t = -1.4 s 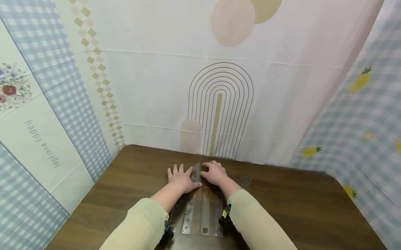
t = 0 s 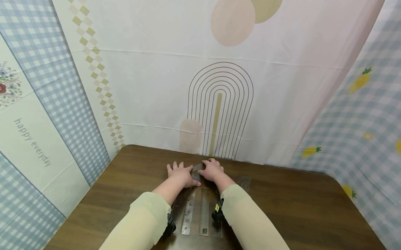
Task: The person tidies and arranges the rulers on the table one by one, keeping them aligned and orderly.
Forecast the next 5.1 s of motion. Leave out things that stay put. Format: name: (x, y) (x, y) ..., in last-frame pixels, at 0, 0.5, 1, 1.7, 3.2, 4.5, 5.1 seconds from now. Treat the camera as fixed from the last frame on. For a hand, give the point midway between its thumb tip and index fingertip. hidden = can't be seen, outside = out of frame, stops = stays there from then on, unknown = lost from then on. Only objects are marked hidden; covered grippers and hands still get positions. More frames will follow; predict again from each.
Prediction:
clear triangular set square: (197, 172) (197, 172) (197, 171) (197, 171) (198, 168) (212, 174) (223, 186)
right hand: (202, 166) (204, 166) (204, 165) (205, 163) (208, 158) (224, 164) (235, 177)

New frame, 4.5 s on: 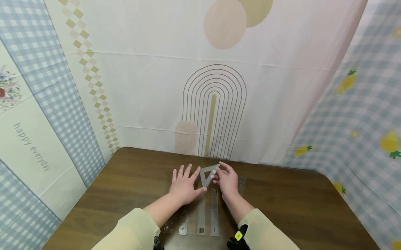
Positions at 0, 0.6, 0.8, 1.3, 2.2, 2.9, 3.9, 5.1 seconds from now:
clear triangular set square: (207, 174) (218, 186) (222, 193) (230, 211) (233, 217) (233, 218) (234, 218) (236, 224)
right hand: (219, 165) (230, 178) (235, 184) (243, 202) (247, 209) (241, 207) (237, 215) (241, 225)

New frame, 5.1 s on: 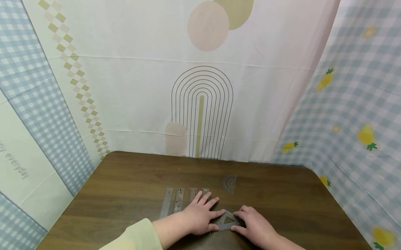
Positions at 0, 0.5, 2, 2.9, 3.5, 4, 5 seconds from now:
right hand: (232, 222) (233, 224) (235, 226) (235, 217) (235, 204) (238, 193) (235, 177)

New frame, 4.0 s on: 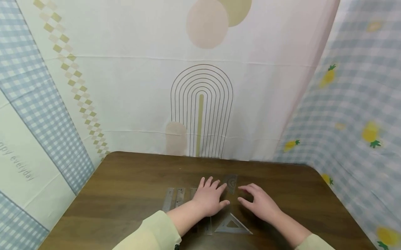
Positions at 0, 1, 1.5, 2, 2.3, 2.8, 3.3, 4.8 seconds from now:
left hand: (229, 193) (230, 185) stops
right hand: (239, 193) (236, 176) (236, 177) (236, 178) (236, 178) (237, 176) (238, 175) (235, 173)

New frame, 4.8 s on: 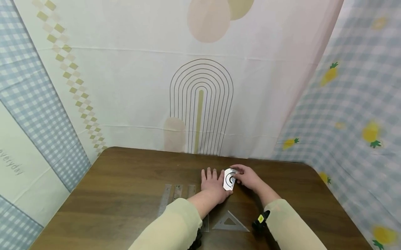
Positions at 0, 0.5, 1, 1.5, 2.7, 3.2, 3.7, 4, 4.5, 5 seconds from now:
clear semicircular protractor: (230, 179) (232, 180) (234, 180) (237, 184) (258, 210) (261, 213) (261, 214) (261, 215) (261, 215) (262, 218)
right hand: (233, 171) (237, 171) (240, 172) (244, 177) (266, 201) (269, 204) (266, 208) (264, 211) (264, 211) (266, 217)

